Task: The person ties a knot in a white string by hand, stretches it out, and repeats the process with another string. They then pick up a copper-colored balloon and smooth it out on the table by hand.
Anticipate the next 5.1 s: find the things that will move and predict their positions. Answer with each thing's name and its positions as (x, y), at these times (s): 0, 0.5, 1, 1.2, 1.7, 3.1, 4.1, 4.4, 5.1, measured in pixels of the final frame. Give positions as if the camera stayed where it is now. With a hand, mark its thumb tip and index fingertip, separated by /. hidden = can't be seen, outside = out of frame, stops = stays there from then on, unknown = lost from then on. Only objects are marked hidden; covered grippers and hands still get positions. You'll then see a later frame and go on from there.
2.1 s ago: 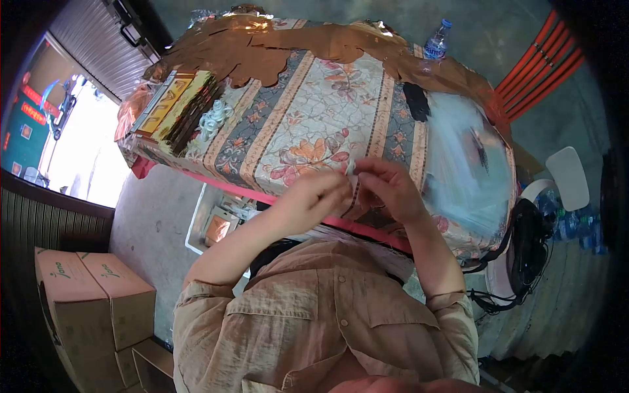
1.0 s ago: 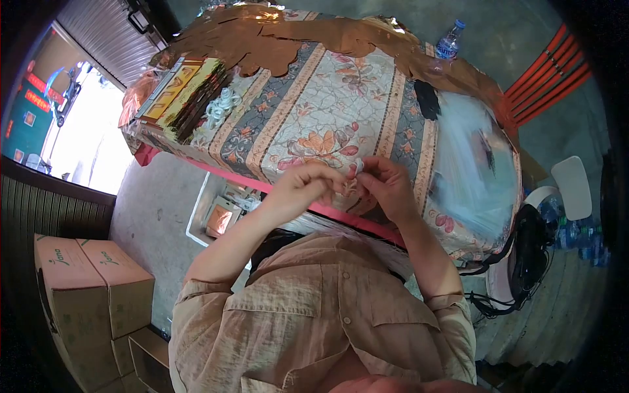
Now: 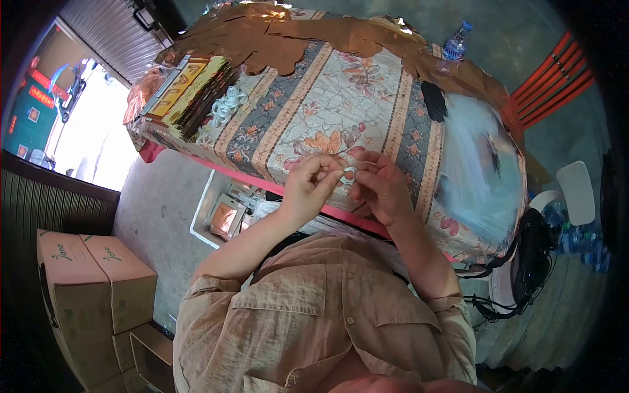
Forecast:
white string: (348, 172) (346, 173) (277, 129) (220, 107) hidden hidden hidden hidden hidden
white string: hidden hidden hidden hidden hidden (395, 162) (542, 58) (335, 28) (212, 174)
left hand: (339, 173)/(338, 170) (341, 178)/(341, 167) (265, 126)/(264, 122) (214, 108)/(213, 107) (234, 180)/(236, 179) (376, 155)/(394, 147) (63, 69)/(72, 81) (96, 100)/(102, 122) (73, 102)/(75, 101)
right hand: (359, 173)/(356, 155) (357, 171)/(359, 157) (361, 153)/(363, 136) (360, 156)/(358, 146) (354, 166)/(351, 155) (390, 76)/(372, 71) (586, 111)/(585, 116) (592, 127)/(597, 131) (447, 258)/(450, 255)

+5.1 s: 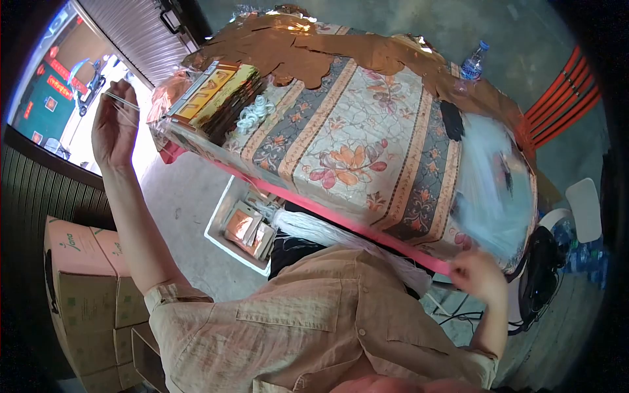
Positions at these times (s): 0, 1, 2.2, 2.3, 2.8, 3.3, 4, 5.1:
white string: (251, 177) (383, 151) (430, 131) (411, 125) (434, 113) (423, 117) (423, 128) (430, 118)
left hand: (104, 92)/(107, 91) (420, 123)/(418, 127) (425, 129)/(422, 139) (418, 111)/(419, 121) (423, 117)/(422, 128) (419, 107)/(417, 117) (417, 129)/(417, 126) (420, 123)/(422, 121)
right hand: (460, 272)/(463, 268) (439, 120)/(432, 130) (443, 115)/(435, 116) (430, 126)/(422, 132) (437, 118)/(431, 115) (429, 128)/(421, 123) (422, 130)/(421, 127) (437, 119)/(428, 124)

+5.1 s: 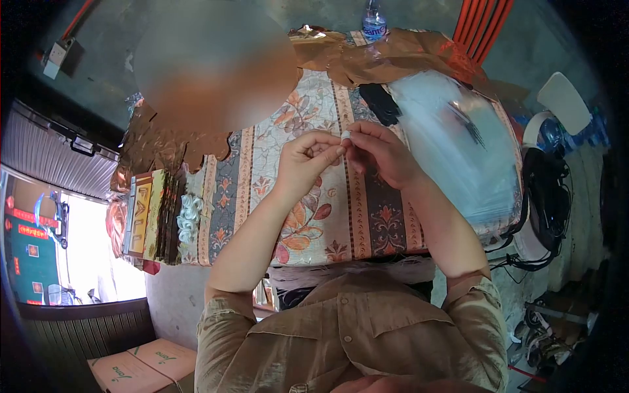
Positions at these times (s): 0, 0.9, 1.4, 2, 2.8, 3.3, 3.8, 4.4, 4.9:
white string: (346, 136) (331, 170) hidden hidden hidden hidden hidden hidden hidden
white string: hidden hidden hidden hidden hidden (296, 279) (259, 268) (277, 3) (153, 190)
left hand: (338, 148)/(340, 143) (318, 175)/(317, 173) (171, 211)/(168, 209) (299, 277)/(295, 268) (297, 272)/(297, 269) (282, 276)/(282, 273) (235, 275)/(233, 263) (149, 212)/(166, 230) unknown
right hand: (355, 133)/(347, 144) (361, 126)/(346, 131) (336, 161)/(328, 165) (327, 180)/(321, 185) (320, 215)/(318, 207) (318, 284)/(313, 278) (284, 262)/(277, 258) unknown

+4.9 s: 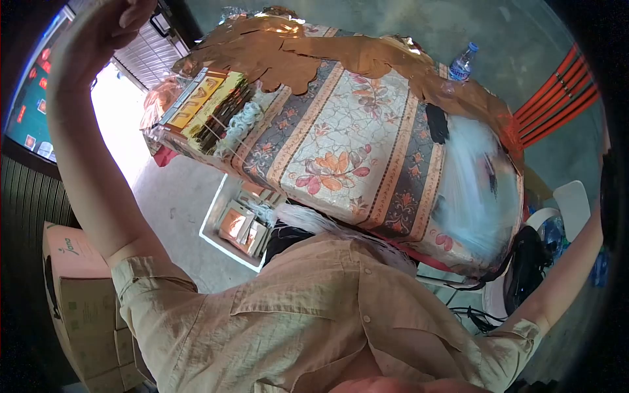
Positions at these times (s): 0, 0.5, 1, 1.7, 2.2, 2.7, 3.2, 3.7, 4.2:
white string: (371, 55) (258, 108) (323, 152) (390, 165) (391, 202) (403, 180) (406, 190) (398, 172) (390, 185)
left hand: outside/(121, 12) (75, 77)/(83, 63) (221, 111)/(229, 100) (377, 189)/(377, 185) (384, 190)/(384, 192) (390, 206)/(389, 209) (391, 201)/(389, 204) (392, 199)/(392, 202) (378, 189)/(377, 190)

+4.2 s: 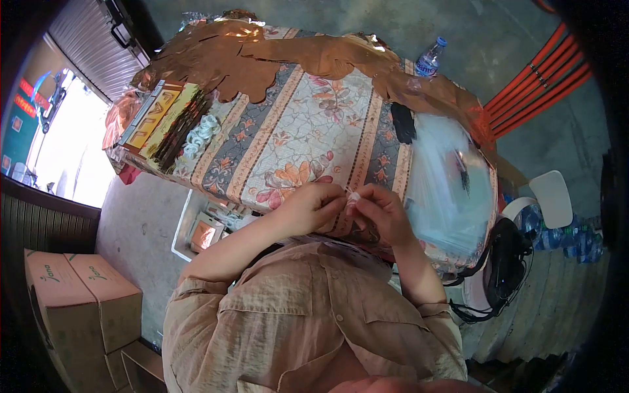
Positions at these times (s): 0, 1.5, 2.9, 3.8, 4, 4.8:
white string: (354, 196) (190, 149) hidden hidden hidden hidden
white string: hidden hidden (296, 178) (363, 132) (291, 140) (254, 203)
left hand: (341, 201)/(340, 201) (180, 157)/(178, 156) (245, 172)/(240, 165) (112, 160)/(116, 162) (54, 153)/(58, 154) (70, 132)/(74, 135)
right hand: (359, 202)/(352, 202) (359, 191)/(352, 188) (327, 176)/(317, 182) (545, 166)/(538, 153) (493, 177)/(481, 173) (436, 225)/(429, 214)

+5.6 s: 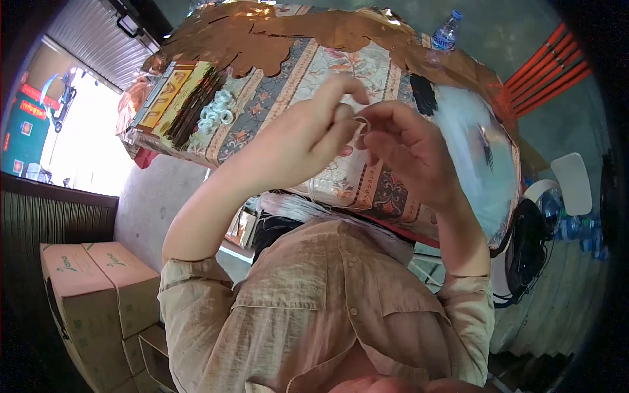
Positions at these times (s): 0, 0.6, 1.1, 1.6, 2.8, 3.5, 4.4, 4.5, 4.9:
white string: (361, 123) (428, 91) (428, 120) (402, 156) (368, 131) (370, 144) (343, 160) (319, 148) hidden
left hand: (352, 122)/(357, 101) (403, 100)/(405, 103) (396, 148)/(391, 149) (382, 141)/(378, 148) (366, 146)/(366, 143) (357, 142)/(368, 132) (328, 164)/(330, 159) (307, 150)/(308, 143) (203, 105)/(199, 102)
right hand: (372, 135)/(361, 121) (460, 89)/(432, 85) (431, 128)/(417, 125) (406, 166)/(392, 159) (377, 147)/(366, 135) (377, 149)/(368, 153) (361, 152)/(358, 139) (359, 148)/(354, 135) (368, 157)/(362, 150)

